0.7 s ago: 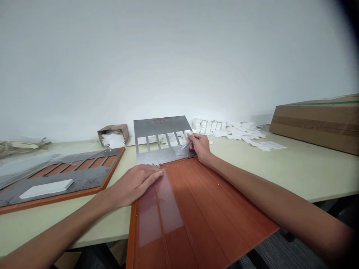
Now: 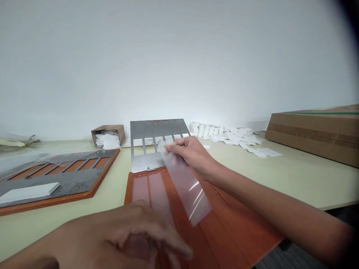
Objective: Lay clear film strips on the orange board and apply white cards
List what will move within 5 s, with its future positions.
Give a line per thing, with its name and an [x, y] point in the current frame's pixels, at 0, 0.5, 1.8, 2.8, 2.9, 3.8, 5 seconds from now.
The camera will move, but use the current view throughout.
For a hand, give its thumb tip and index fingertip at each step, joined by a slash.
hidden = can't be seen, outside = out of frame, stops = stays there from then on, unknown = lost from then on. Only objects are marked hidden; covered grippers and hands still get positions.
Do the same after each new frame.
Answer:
clear film strip: [185, 183] [182, 202] [180, 203] stops
left hand: outside/[194, 254] [127, 151]/[129, 162] [127, 151]/[127, 165] [131, 154]/[131, 166] [132, 154]/[131, 165] [133, 154]/[132, 166] [125, 150]/[127, 160]
right hand: [165, 147]/[169, 157] [164, 172]/[169, 164] [163, 177]/[162, 175] [169, 182]/[165, 182] [168, 181]/[162, 178] [168, 182]/[163, 179] [166, 182]/[159, 178]

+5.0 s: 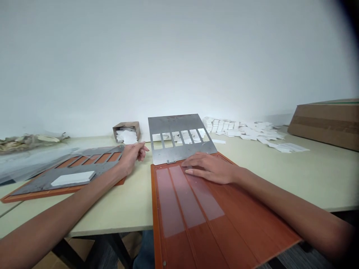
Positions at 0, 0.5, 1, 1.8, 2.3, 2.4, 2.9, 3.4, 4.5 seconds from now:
clear film sheet: hidden hidden hidden hidden hidden hidden hidden [140, 128] [192, 129]
left hand: [147, 143]/[148, 153] [118, 145]/[109, 140] [102, 149]/[98, 147] [151, 145]/[150, 141] [150, 139]/[147, 137] [151, 137]/[148, 135] [151, 134]/[148, 132] [136, 118]/[135, 120] [166, 137]/[167, 123]
right hand: [189, 172]/[180, 169] [188, 170]/[181, 170] [189, 168]/[182, 171] [187, 172]/[181, 171] [187, 171]/[183, 172] [187, 171]/[183, 172] [188, 172]/[183, 173] [189, 171]/[184, 172] [204, 137]/[198, 134]

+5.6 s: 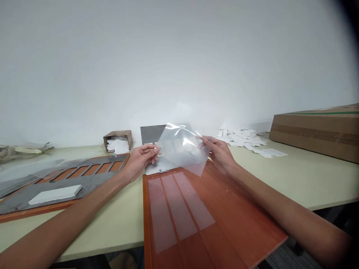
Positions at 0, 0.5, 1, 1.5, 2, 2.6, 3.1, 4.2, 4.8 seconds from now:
left hand: [160, 150]/[160, 150] [164, 152]/[163, 153] [173, 160]/[173, 160] [171, 160]/[174, 160] [172, 163]/[176, 160] [172, 163]/[176, 161] [173, 163]/[176, 162] [173, 166]/[177, 168] [174, 167]/[178, 169]
right hand: [203, 138]/[198, 140] [187, 155]/[189, 139] [174, 163]/[172, 161] [172, 162]/[170, 159] [173, 162]/[175, 165] [174, 163]/[174, 165] [175, 163]/[176, 166] [177, 168]/[177, 170] [179, 169]/[183, 173]

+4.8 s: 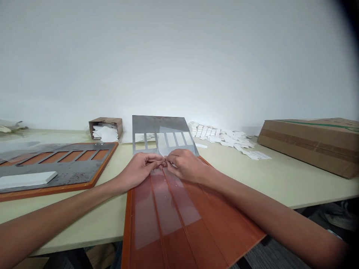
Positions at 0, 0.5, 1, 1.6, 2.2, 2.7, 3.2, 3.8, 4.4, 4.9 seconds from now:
clear film sheet: [171, 142] [175, 140] [173, 143] [178, 129] [171, 145] [168, 146] [163, 139] [158, 137] stops
left hand: [164, 161]/[168, 163] [162, 153]/[165, 156] [164, 159]/[164, 156] [150, 140]/[150, 140] [164, 160]/[165, 161] [162, 153]/[165, 155] [164, 154]/[164, 154] [164, 158]/[167, 160] stops
right hand: [169, 163]/[172, 168] [165, 158]/[164, 156] [167, 160]/[170, 166] [164, 158]/[163, 142] [175, 149]/[171, 150] [170, 154]/[166, 148] [168, 156]/[165, 152] [168, 161]/[167, 161] [169, 160]/[169, 164] [169, 161]/[169, 164]

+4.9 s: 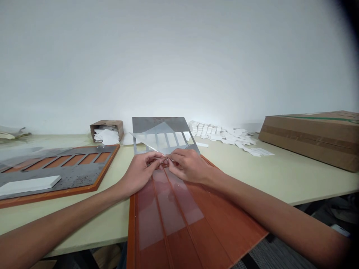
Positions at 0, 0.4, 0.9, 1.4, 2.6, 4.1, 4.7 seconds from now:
clear film sheet: [159, 138] [159, 139] [160, 139] [160, 139] [162, 140] [173, 156] [178, 147]
left hand: [166, 158]/[168, 161] [166, 159]/[168, 161] [164, 160]/[169, 162] [166, 160]/[169, 162] [165, 159]/[167, 160] [164, 158]/[165, 161] [163, 154]/[165, 151]
right hand: [171, 161]/[170, 164] [170, 161]/[168, 163] [172, 158]/[171, 160] [170, 161]/[169, 163] [172, 160]/[167, 160] [171, 151]/[172, 154] [171, 153]/[172, 153]

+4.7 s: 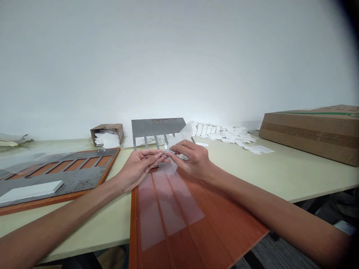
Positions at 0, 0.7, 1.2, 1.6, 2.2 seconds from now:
clear film sheet: [177, 148] [165, 132] [166, 133] [168, 133] [174, 134]
right hand: [170, 154]/[172, 154] [168, 159]/[165, 155] [170, 157]/[171, 160] [169, 161]/[167, 158] [177, 151]/[174, 156]

